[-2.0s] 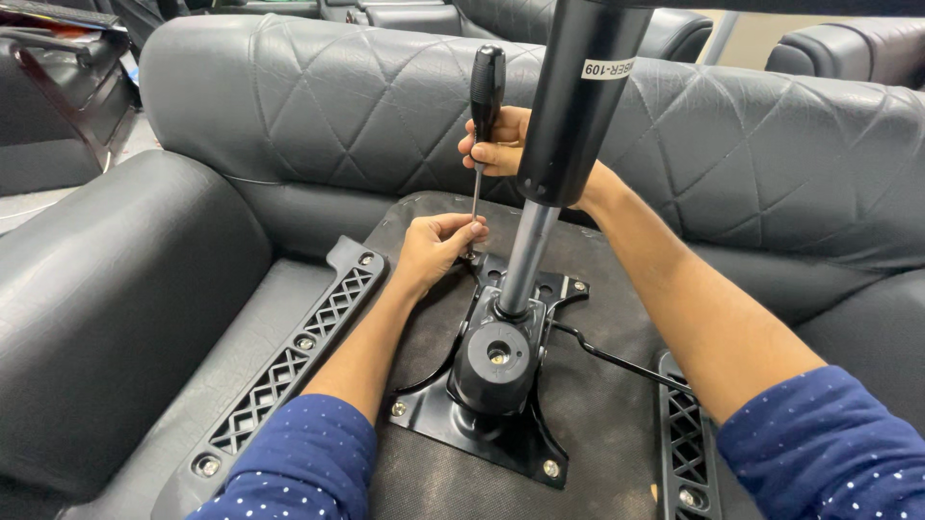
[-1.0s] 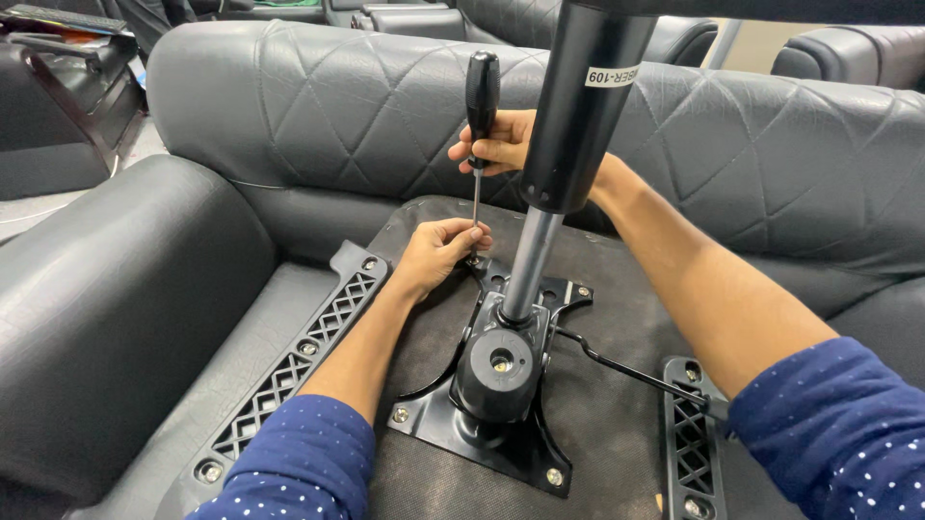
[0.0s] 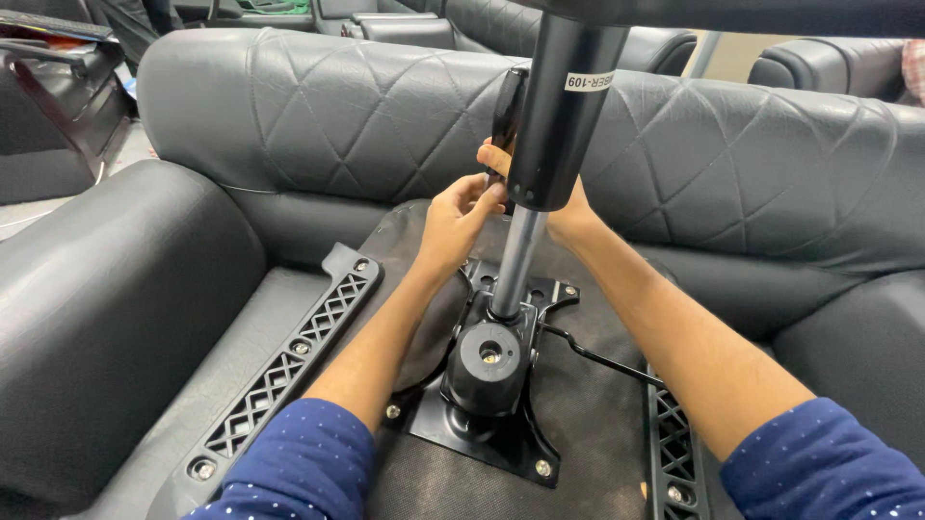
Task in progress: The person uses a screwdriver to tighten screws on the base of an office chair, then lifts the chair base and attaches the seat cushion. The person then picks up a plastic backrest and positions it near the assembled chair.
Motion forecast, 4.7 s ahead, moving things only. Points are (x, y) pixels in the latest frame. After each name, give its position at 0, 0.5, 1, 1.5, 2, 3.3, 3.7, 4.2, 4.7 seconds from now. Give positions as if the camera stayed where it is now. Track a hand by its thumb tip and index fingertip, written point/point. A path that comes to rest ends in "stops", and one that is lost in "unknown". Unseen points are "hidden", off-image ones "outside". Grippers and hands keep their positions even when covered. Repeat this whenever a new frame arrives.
black-handled screwdriver: (500, 153) (476, 154) (476, 157) (478, 155) (486, 159) (477, 165) stops
left hand: (500, 187)/(503, 178) (487, 170)/(490, 168) (489, 171)/(482, 148) (487, 174)/(483, 150) (468, 245)/(468, 246) stops
right hand: (482, 152)/(486, 148) (475, 109)/(467, 112) (483, 63)/(461, 106) (484, 58)/(476, 106) (504, 56)/(486, 106) (479, 69)/(482, 128) (487, 61)/(485, 121) (508, 58)/(488, 109) (472, 66)/(484, 108)

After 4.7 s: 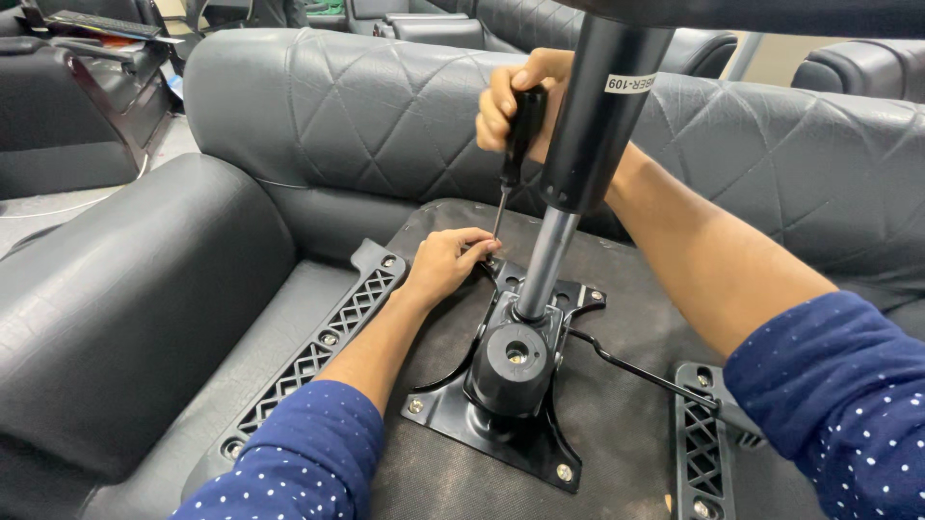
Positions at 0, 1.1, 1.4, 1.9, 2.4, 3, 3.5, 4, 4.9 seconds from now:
left hand: (492, 245)/(495, 240) (494, 243)/(493, 240) (493, 244)/(493, 241) (494, 237)/(495, 236) (494, 232)/(497, 241) (492, 233)/(495, 241) (490, 232)/(494, 241) (484, 224)/(496, 240) (482, 227)/(496, 244)
right hand: (511, 67)/(521, 109) (504, 77)/(533, 116) (496, 86)/(529, 119) (499, 74)/(524, 111) (512, 77)/(523, 115) (506, 81)/(527, 120) (496, 77)/(522, 113) (513, 76)/(532, 115) (475, 88)/(502, 118)

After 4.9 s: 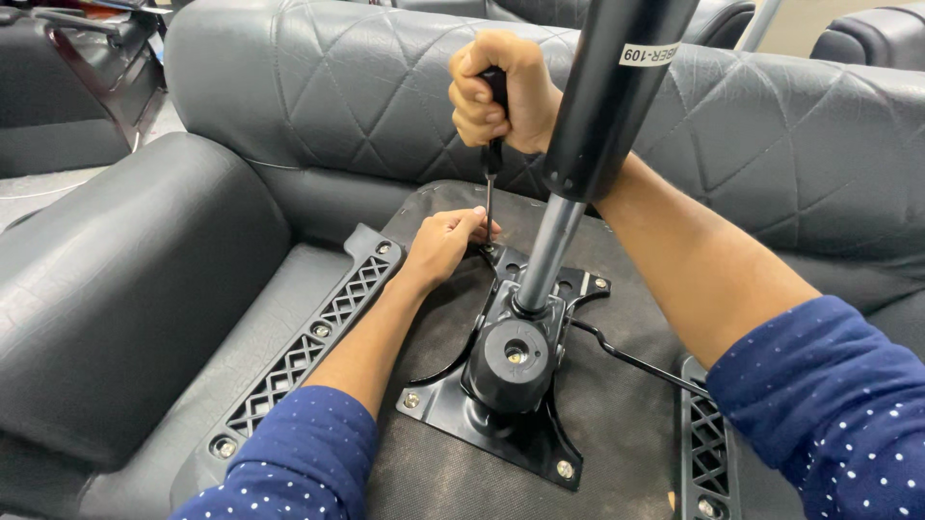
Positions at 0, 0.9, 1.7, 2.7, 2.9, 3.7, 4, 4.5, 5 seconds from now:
black-handled screwdriver: (493, 150) (514, 147) (529, 147) (635, 226) (678, 307) (636, 403) (622, 394) (611, 401) (637, 431)
black office chair with armrests and wheeled base: (528, 315) (528, 315) (528, 315) (528, 315) (528, 315) (533, 355) (533, 354) (525, 353) (516, 336)
left hand: (480, 212)/(495, 230) (478, 213)/(496, 229) (487, 225)/(500, 229) (506, 249)/(496, 241) (491, 270)/(487, 261) (487, 370)/(473, 349) (485, 365)/(475, 348) (473, 371)/(466, 354) (464, 414)/(441, 353)
right hand: (471, 61)/(501, 96) (522, 42)/(527, 82) (559, 34)/(549, 69) (593, 213)/(571, 233) (629, 278)/(612, 278) (606, 396)/(617, 378) (597, 399)/(611, 385) (579, 409)/(591, 388) (579, 408)/(605, 396)

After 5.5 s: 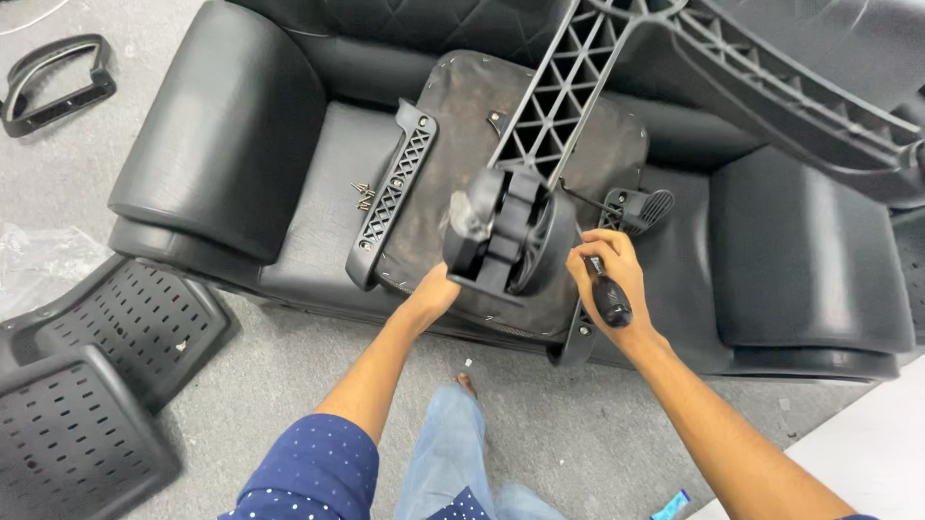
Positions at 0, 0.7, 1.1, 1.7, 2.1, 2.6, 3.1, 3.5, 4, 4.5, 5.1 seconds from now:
black-handled screwdriver: (598, 274) (684, 187) (855, 54) (827, 54) (872, 156) (841, 234) hidden hidden hidden (680, 214) (640, 132)
black office chair with armrests and wheeled base: (532, 181) (586, 94) (627, 92) (638, 117) (627, 167) (614, 198) (624, 186) (597, 217) (590, 286) (551, 286) (531, 312)
left hand: (469, 268)/(470, 263) (549, 56)/(551, 105) (647, 138)/(535, 132) (667, 217)/(592, 177) (640, 313)/(565, 234) (611, 306)/(472, 297) (585, 240)/(454, 256) (651, 240)/(514, 290) (649, 325)/(484, 371) (551, 415)/(435, 504) outside
right hand: (570, 259)/(576, 255) (644, 159)/(640, 194) (807, 36)/(827, 10) (762, 67)/(803, 52) (740, 147)/(734, 179) (693, 215)/(689, 252) (673, 213)/(707, 247) (629, 299)/(652, 321) (656, 427)/(640, 395) (650, 238)/(649, 226) (622, 196)/(631, 125)

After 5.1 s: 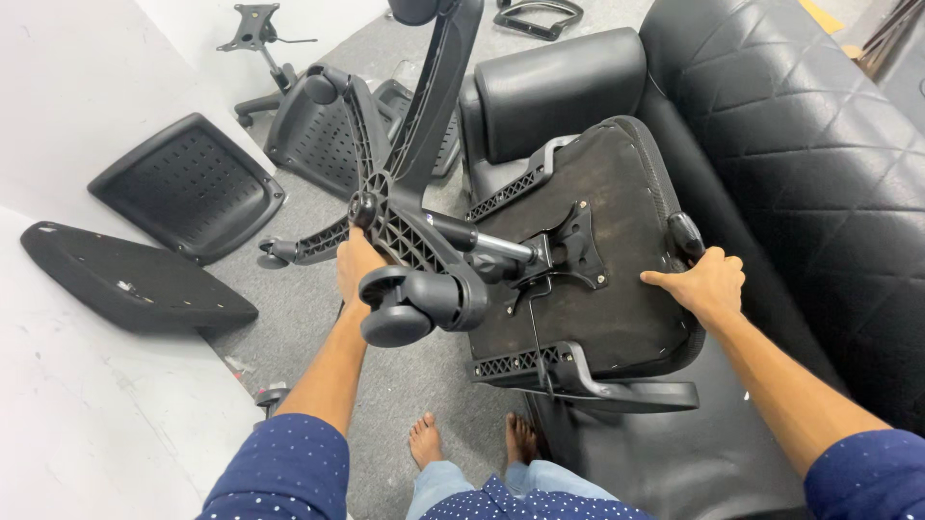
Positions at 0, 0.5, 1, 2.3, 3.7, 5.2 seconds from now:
black-handled screwdriver: (702, 266) (672, 262) (588, 279) (435, 262) (382, 315) (503, 384)
black office chair with armrests and wheeled base: (520, 254) (500, 257) (452, 273) (384, 292) (336, 292) (379, 302)
left hand: (380, 246)/(369, 236) (357, 269)/(341, 257) (320, 311)/(317, 312) (295, 356)/(291, 362) (358, 268)/(356, 281) (417, 307)/(381, 297)
right hand: (641, 279)/(708, 263) (622, 273)/(638, 264) (536, 303)/(587, 283) (397, 291)/(442, 261) (356, 305)/(375, 316) (481, 367)/(494, 380)

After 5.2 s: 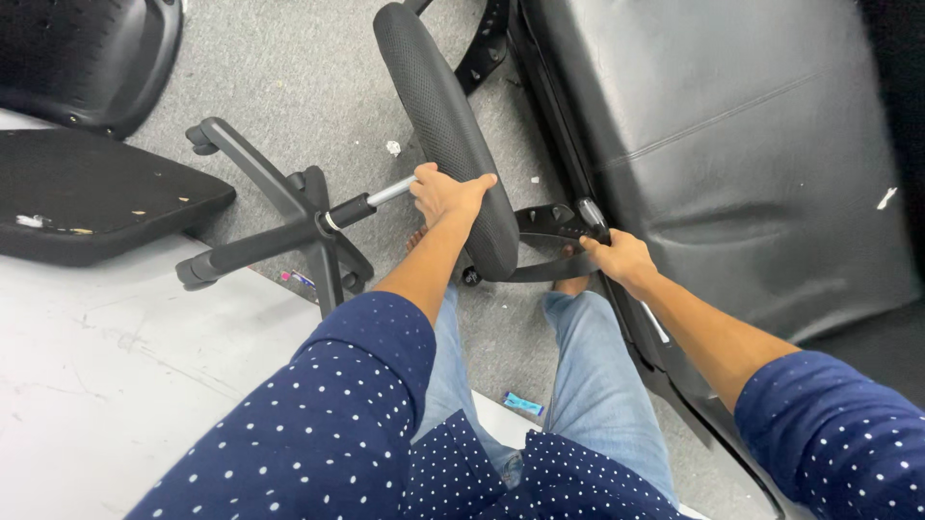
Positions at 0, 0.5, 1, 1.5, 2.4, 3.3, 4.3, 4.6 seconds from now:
black-handled screwdriver: (614, 257) (575, 250) (577, 237) (532, 237) (507, 206) (458, 208) (391, 180) (454, 158)
black office chair with armrests and wheeled base: (426, 176) (433, 172) (411, 173) (375, 164) (384, 151) (360, 99) (265, 105) (253, 117)
left hand: (492, 180)/(428, 169) (495, 173)/(441, 175) (446, 155)/(434, 156) (365, 144)/(364, 147) (343, 146)/(343, 152) (288, 117)/(296, 112) (192, 208)/(207, 254) (188, 232)/(212, 270)
right hand: (585, 240)/(597, 249) (550, 259)/(566, 247) (531, 249)/(549, 234) (483, 250)/(512, 234) (484, 230)/(516, 212) (444, 232)/(480, 201) (346, 178)/(371, 191) (427, 189)/(427, 170)

